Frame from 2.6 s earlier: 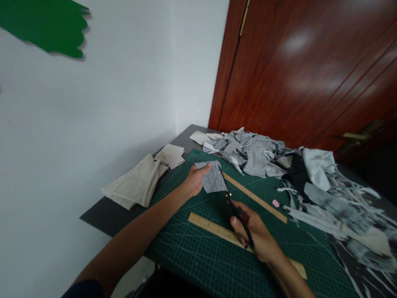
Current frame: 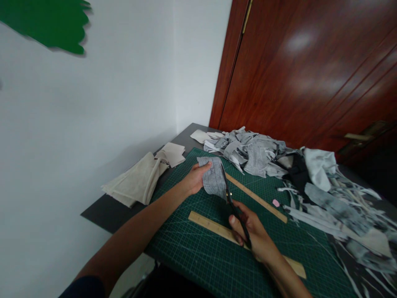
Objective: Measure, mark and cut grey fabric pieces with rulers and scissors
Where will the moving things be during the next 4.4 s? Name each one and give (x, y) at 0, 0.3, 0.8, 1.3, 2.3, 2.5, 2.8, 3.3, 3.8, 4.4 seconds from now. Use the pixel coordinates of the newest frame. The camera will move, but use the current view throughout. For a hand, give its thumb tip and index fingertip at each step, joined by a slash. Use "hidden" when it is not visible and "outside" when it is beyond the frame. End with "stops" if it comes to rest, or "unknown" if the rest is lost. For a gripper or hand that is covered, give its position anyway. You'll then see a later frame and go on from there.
grey fabric strip: (214, 177) (214, 177) (214, 176) (214, 177) (215, 183) (217, 187) (217, 179) (216, 180) (218, 183) (219, 183)
left hand: (214, 162)/(214, 164) (215, 162)/(214, 164) (215, 162)/(214, 164) (215, 162)/(214, 164) (219, 170)/(218, 168) (223, 177)/(221, 173) (216, 163)/(222, 168) (216, 163)/(219, 167) (220, 168)/(221, 171) (220, 168)/(221, 170)

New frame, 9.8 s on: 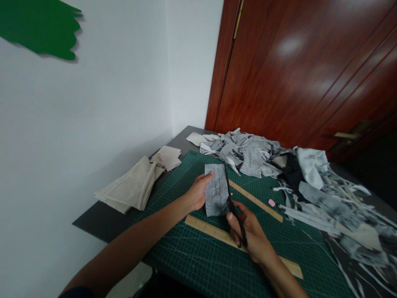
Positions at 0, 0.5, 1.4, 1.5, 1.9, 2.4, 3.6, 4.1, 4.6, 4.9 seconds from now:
grey fabric strip: (216, 190) (216, 190) (216, 191) (216, 191) (217, 192) (217, 192) (215, 196) (227, 201) (220, 190) (219, 191)
black scissors: (230, 197) (230, 198) (230, 197) (231, 197) (232, 197) (232, 197) (237, 193) (245, 185) (254, 186) (264, 182)
left hand: (216, 171)/(219, 175) (216, 172)/(218, 176) (216, 172)/(219, 176) (216, 172)/(219, 176) (218, 174)/(221, 177) (218, 173)/(220, 177) (207, 166)/(223, 165) (211, 168)/(222, 177) (222, 183)/(219, 184) (209, 185)/(208, 174)
right hand: (226, 211)/(224, 205) (225, 213)/(223, 205) (226, 212)/(224, 206) (226, 211)/(224, 206) (228, 211)/(225, 206) (227, 212)/(225, 204) (227, 208)/(232, 193) (243, 202)/(239, 191) (253, 191)/(248, 190) (260, 189)/(257, 188)

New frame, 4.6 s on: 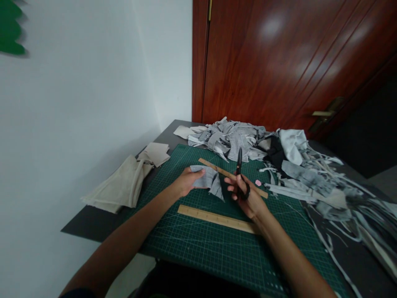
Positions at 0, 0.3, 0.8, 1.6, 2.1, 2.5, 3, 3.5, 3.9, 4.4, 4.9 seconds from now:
grey fabric strip: (208, 179) (208, 180) (209, 179) (203, 174) (210, 180) (201, 172) (201, 173) (208, 178) (210, 182) (203, 173) (197, 169)
black scissors: (239, 170) (247, 165) (240, 166) (228, 176) (229, 174) (226, 177) (222, 179) (231, 174) (231, 173) (223, 174) (214, 177)
left hand: (209, 172)/(208, 173) (199, 176)/(196, 166) (204, 178)/(201, 175) (204, 166)/(206, 158) (205, 163)/(212, 166) (199, 158)/(205, 159) (195, 155)/(205, 157) (204, 163)/(211, 167) (211, 176)/(215, 172) (208, 168)/(209, 165) (200, 159)/(200, 159)
right hand: (237, 175)/(235, 174) (243, 172)/(242, 171) (238, 177)/(234, 173) (217, 190)/(223, 178) (215, 193)/(226, 176) (214, 196)/(221, 179) (213, 198)/(218, 181) (220, 190)/(225, 177) (219, 191)/(226, 175) (216, 194)/(219, 178) (218, 199)/(212, 184)

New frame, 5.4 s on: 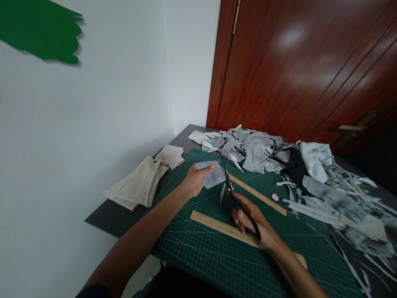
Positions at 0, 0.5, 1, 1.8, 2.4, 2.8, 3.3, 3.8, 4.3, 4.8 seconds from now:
grey fabric strip: (213, 175) (213, 174) (212, 174) (211, 174) (211, 173) (211, 173) (211, 173) (211, 173) (222, 180) (222, 186)
black scissors: (229, 185) (228, 186) (228, 188) (228, 190) (228, 190) (228, 191) (228, 190) (228, 191) (247, 182) (245, 182)
left hand: (218, 165)/(217, 166) (218, 166)/(216, 166) (217, 165)/(215, 166) (217, 164)/(215, 166) (217, 165)/(215, 165) (217, 165)/(215, 166) (216, 164)/(215, 165) (216, 164)/(214, 165) (230, 180)/(227, 176) (228, 174)/(229, 175)
right hand: (236, 210)/(226, 195) (232, 213)/(225, 197) (229, 214)/(224, 198) (229, 213)/(224, 200) (229, 212)/(225, 199) (228, 215)/(224, 199) (228, 215)/(223, 199) (228, 215)/(223, 199) (236, 200)/(243, 184) (232, 201)/(240, 186)

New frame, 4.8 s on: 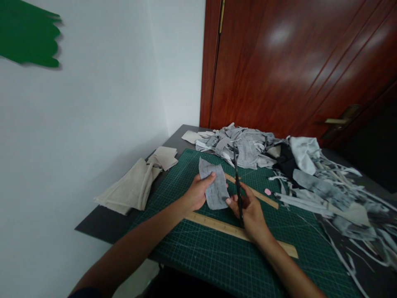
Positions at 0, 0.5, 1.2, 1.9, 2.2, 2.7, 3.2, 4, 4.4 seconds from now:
grey fabric strip: (215, 185) (208, 176) (205, 175) stops
black scissors: (237, 180) (224, 183) (221, 187) (221, 188) stops
left hand: (219, 173)/(221, 174) (213, 168)/(210, 166) (213, 171)/(209, 167) (212, 171)/(209, 169) (212, 171)/(209, 169) (212, 171)/(210, 168) (212, 171)/(209, 169) (211, 171)/(209, 166) (211, 171)/(208, 166)
right hand: (225, 199)/(232, 184) (225, 208)/(222, 192) (221, 209)/(218, 198) (219, 211)/(217, 198) (219, 212)/(216, 198) stops

